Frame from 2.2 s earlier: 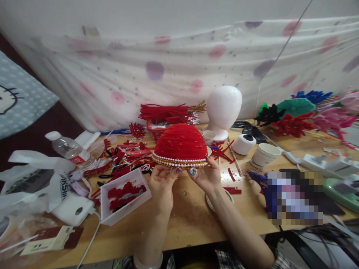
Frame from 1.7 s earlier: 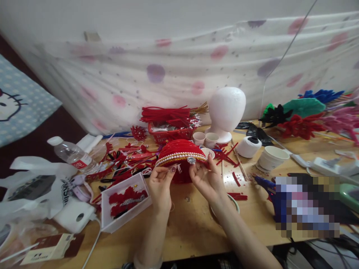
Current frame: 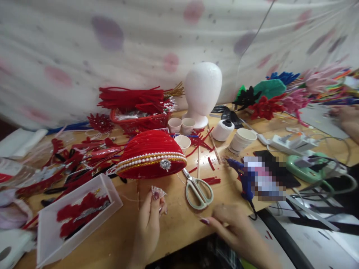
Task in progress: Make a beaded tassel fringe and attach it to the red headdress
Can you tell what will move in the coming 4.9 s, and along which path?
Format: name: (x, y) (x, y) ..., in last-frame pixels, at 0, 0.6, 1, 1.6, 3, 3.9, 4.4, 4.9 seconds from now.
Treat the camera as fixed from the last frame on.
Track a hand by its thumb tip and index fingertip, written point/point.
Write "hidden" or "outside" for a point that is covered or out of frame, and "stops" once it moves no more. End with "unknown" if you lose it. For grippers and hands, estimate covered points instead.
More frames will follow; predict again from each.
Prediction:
small pearl bead fringe: (159, 194) (157, 202) (161, 199) (165, 197) (178, 196) (166, 207) (176, 213) (181, 210)
blue hot glue gun: (245, 176) (248, 174) (247, 192) (214, 200) (231, 185) (237, 224) (221, 223) (218, 210)
left hand: (158, 192)/(163, 202) (156, 202)/(159, 203) (161, 200)/(165, 200) (163, 199)/(167, 198) (178, 194)/(182, 203) (165, 213)/(173, 219) (172, 219)/(178, 229) (176, 219)/(187, 215)
right hand: (202, 215)/(217, 234) (238, 174)/(241, 181) (233, 191)/(228, 195) (205, 205)/(203, 210) (219, 190)/(218, 195) (224, 219)/(216, 218) (218, 224)/(213, 229) (216, 213)/(209, 213)

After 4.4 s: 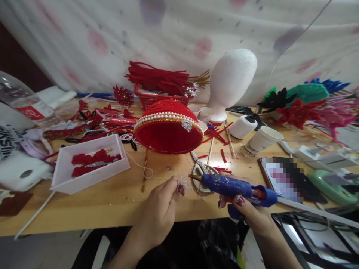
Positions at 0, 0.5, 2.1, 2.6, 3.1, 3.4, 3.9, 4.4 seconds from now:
small pearl bead fringe: (183, 184) (188, 183) (181, 179) (179, 177) (178, 175) (184, 179) (188, 183) (187, 183)
blue hot glue gun: (238, 190) (232, 183) (235, 189) (237, 185) (240, 181) (241, 179) (231, 180) (234, 182)
left hand: (178, 187)/(182, 199) (181, 190)/(193, 190) (175, 183)/(179, 195) (175, 180)/(178, 192) (175, 177)/(178, 190) (178, 183)/(181, 196) (177, 191)/(185, 197) (179, 188)/(185, 197)
right hand: (232, 196)/(220, 206) (228, 191)/(216, 194) (230, 198)/(224, 204) unknown

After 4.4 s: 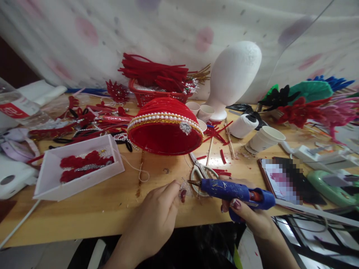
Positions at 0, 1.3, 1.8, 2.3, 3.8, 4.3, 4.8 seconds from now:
red headdress with pearl trim: (165, 127) (165, 127) (165, 127) (165, 127) (160, 142) (168, 171) (166, 171)
small pearl bead fringe: (185, 188) (177, 178) (177, 177) (165, 176) (145, 185) (169, 161) (171, 157)
blue hot glue gun: (237, 193) (239, 201) (243, 199) (273, 177) (270, 186) stops
left hand: (177, 194)/(183, 203) (173, 181)/(175, 197) (174, 182)/(178, 189) (162, 180)/(169, 184) (157, 197)/(152, 194) (169, 165)/(179, 175) (169, 160)/(180, 172)
right hand: (229, 199)/(221, 202) (234, 208)/(223, 209) (236, 206)/(216, 201) (257, 169)/(247, 176) (195, 138)/(185, 111) (199, 157)/(188, 133) (198, 156)/(187, 135)

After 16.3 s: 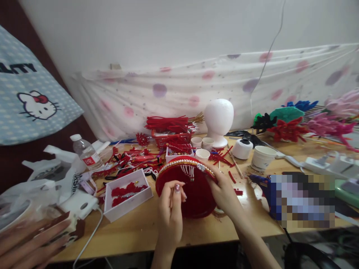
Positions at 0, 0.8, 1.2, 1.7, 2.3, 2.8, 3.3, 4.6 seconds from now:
red headdress with pearl trim: (187, 187) (189, 185) (186, 177) stops
small pearl bead fringe: (188, 171) (192, 166) (186, 153) stops
left hand: (178, 185)/(184, 186) (160, 205)/(160, 201) (198, 211)/(198, 213) (191, 210)/(190, 212) (172, 162)/(171, 166) (189, 124)/(193, 125) (155, 134)/(153, 136) unknown
right hand: (206, 176)/(197, 161) (209, 179)/(214, 163) (197, 210)/(197, 215) (202, 197)/(206, 214) (177, 151)/(183, 159) (199, 126)/(201, 133) (219, 136)/(220, 143) (236, 142)/(235, 136)

